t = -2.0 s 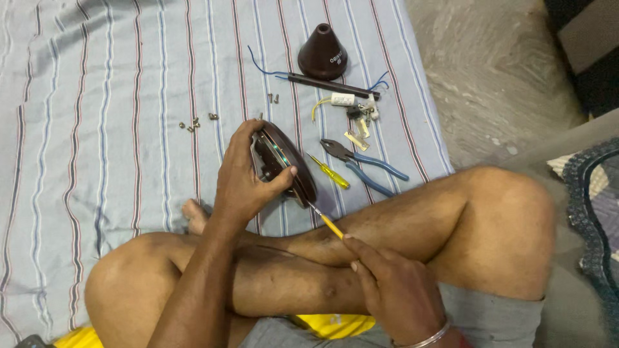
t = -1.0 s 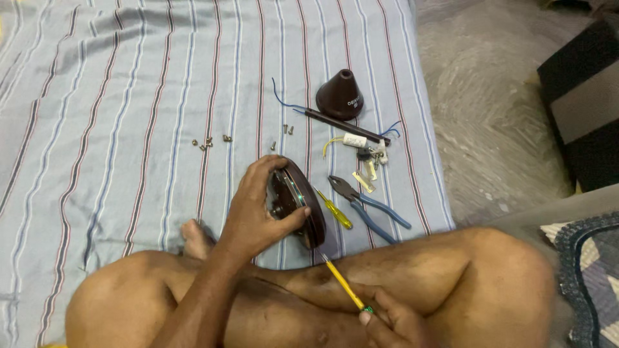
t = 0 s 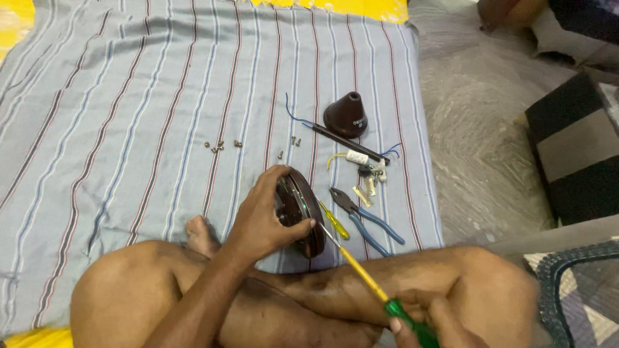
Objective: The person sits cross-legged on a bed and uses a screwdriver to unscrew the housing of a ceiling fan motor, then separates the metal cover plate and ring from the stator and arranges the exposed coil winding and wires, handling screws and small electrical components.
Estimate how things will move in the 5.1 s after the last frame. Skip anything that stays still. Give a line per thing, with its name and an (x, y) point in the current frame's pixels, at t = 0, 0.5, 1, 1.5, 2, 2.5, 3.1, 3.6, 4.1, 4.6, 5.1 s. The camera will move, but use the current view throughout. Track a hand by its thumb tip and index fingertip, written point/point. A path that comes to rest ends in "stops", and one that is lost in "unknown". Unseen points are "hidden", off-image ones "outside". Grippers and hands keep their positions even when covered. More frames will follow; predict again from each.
dark brown ceiling fan motor: (300, 211) (308, 221) (309, 198) (313, 185) (316, 174) (318, 159) (333, 144) (342, 136) (346, 133) (347, 126) (350, 125)
green-handled screwdriver with yellow shaft: (372, 284) (366, 247) (357, 164) (360, 133) (355, 102) (353, 64) (376, 32) (381, 14) (387, 20) (379, 3) (381, 10)
left hand: (309, 224)/(283, 167) (321, 243)/(297, 179) (325, 224)/(288, 148) (330, 209)/(290, 131) (332, 202)/(292, 122) (337, 188)/(296, 103) (349, 178)/(314, 97) (359, 169)/(314, 86) (361, 167)/(319, 85) (365, 158)/(320, 79) (366, 159)/(321, 77)
right hand: (401, 314)/(406, 295) (393, 269)/(395, 251) (395, 159)/(398, 124) (391, 107)/(412, 86) (383, 77)/(399, 48) (384, 33)/outside outside outside outside outside outside

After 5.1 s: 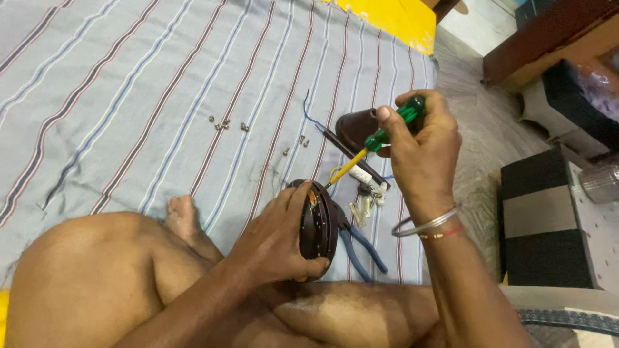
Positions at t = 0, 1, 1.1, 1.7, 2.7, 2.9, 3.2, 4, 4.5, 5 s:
dark brown ceiling fan motor: (317, 230) (323, 245) (326, 244) (328, 233) (329, 223) (329, 221) (331, 221) (336, 222) (341, 222) (339, 216)
green-handled screwdriver with yellow shaft: (363, 153) (425, 300) (425, 311) (376, 343) (364, 347) (361, 346) (361, 347) outside (363, 344) (357, 334)
left hand: (323, 264)/(304, 179) (322, 225)/(328, 192) (322, 223)/(328, 191) (335, 221)/(327, 178) (335, 195)/(323, 164) (336, 194)/(323, 164) (338, 192)/(325, 163) (340, 189)/(328, 165) (345, 195)/(333, 166) (340, 172)/(329, 162)
right hand: (381, 110)/(395, 104) (482, 324)/(502, 316) (475, 339)/(496, 330) outside outside/(372, 335) outside/(369, 334) outside/(368, 331) outside/(373, 323) outside/(368, 327) outside/(364, 321)

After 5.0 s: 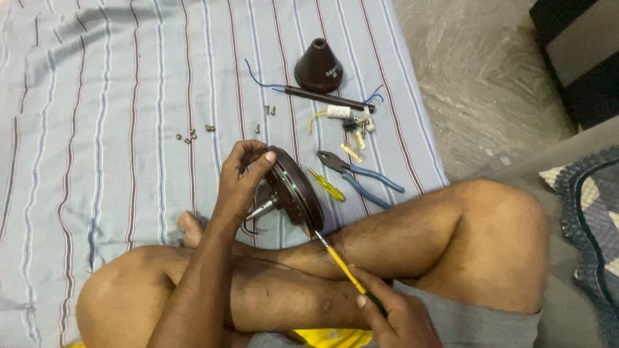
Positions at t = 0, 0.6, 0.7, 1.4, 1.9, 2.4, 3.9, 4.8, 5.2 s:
dark brown ceiling fan motor: (293, 190) (276, 181) (274, 179) (271, 179) (273, 184) (273, 188) (280, 186) stops
green-handled screwdriver with yellow shaft: (350, 276) (339, 252) (336, 245) (336, 255) (339, 263) (338, 265) (345, 266) stops
left hand: (271, 156)/(265, 150) (252, 147)/(249, 144) (247, 144)/(246, 142) (252, 144)/(247, 147) (255, 150)/(247, 150) (257, 158)/(246, 153) (266, 157)/(247, 152) stops
right hand: (363, 299)/(354, 263) (354, 275)/(341, 243) (348, 265)/(337, 234) (348, 277)/(338, 243) (353, 280)/(340, 263) (347, 279)/(339, 255) (355, 278)/(347, 270) (354, 284)/(350, 254) (356, 279)/(344, 264)

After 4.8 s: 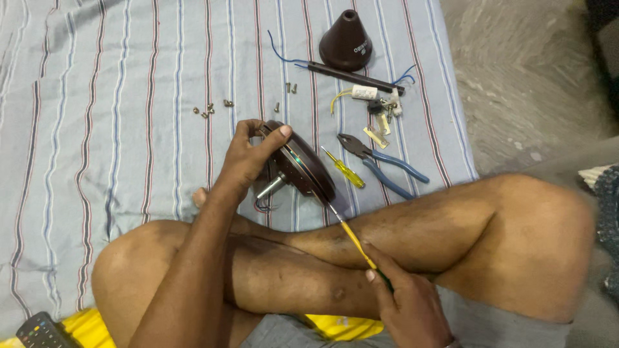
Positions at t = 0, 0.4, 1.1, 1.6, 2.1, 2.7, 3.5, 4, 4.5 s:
right hand: (371, 271)/(369, 240) (374, 266)/(361, 250) (370, 262)/(366, 236) (368, 273)/(358, 253) (362, 280)/(360, 248) (362, 283)/(361, 253) (380, 279)/(371, 242) (387, 263)/(372, 260) (380, 265)/(372, 243)

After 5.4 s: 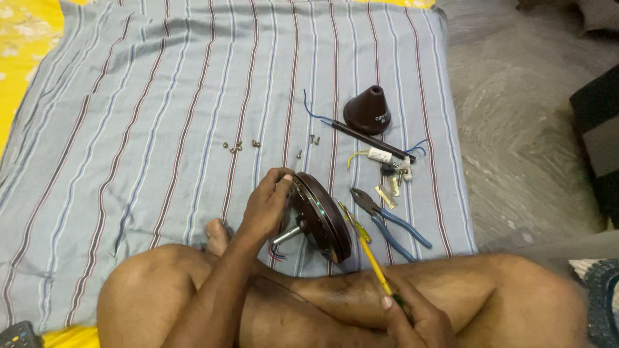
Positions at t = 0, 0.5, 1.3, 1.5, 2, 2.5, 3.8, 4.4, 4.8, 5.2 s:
dark brown ceiling fan motor: (317, 217) (320, 221) (321, 219) (321, 216) (315, 213) (311, 212) (307, 204) (299, 189) (294, 183) (294, 182)
green-handled screwdriver with yellow shaft: (380, 276) (360, 220) (358, 220) (375, 226) (369, 224) (380, 224) (383, 270) (367, 285) (357, 277) (355, 276)
left hand: (288, 178)/(292, 176) (298, 197)/(298, 178) (341, 233)/(294, 168) (339, 230)/(296, 169) (335, 228)/(290, 166) (331, 228)/(285, 164) (321, 203)/(283, 156) (294, 158)/(290, 157) (279, 143)/(280, 151) (277, 142)/(279, 151)
right hand: (384, 302)/(380, 270) (350, 244)/(361, 228) (358, 248)/(364, 223) (393, 257)/(392, 223) (394, 251)/(384, 226) (405, 241)/(395, 227) (405, 302)/(399, 274) (384, 316)/(381, 290) (372, 305)/(370, 280) (369, 303)/(365, 280)

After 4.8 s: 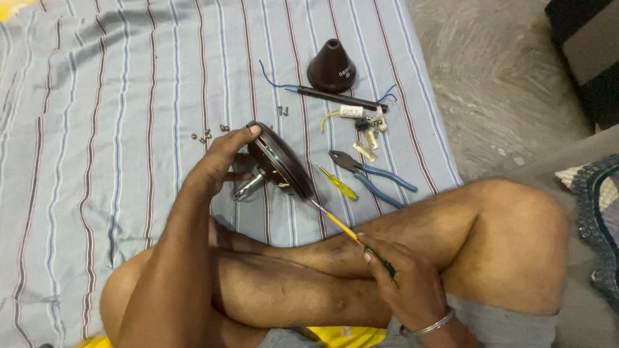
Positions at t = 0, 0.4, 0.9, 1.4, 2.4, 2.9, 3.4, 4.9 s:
dark brown ceiling fan motor: (279, 162) (278, 162) (281, 164) (284, 164) (285, 165) (301, 151) (321, 153) (313, 157)
green-handled screwdriver with yellow shaft: (352, 235) (350, 234) (350, 240) (349, 236) (348, 239) (354, 227) (348, 226) (357, 124)
left hand: (253, 129)/(259, 136) (252, 128)/(258, 135) (258, 130)/(258, 135) (261, 131)/(261, 132) (264, 134)/(249, 127) (307, 165)/(269, 110) (295, 148)/(283, 138) (281, 151)/(282, 166)
right hand: (370, 255)/(364, 235) (366, 255)/(360, 236) (363, 259)/(356, 236) (364, 261)/(356, 234) (362, 260)/(357, 237) (367, 250)/(363, 228) (362, 245)/(355, 222) (349, 141)/(355, 143)

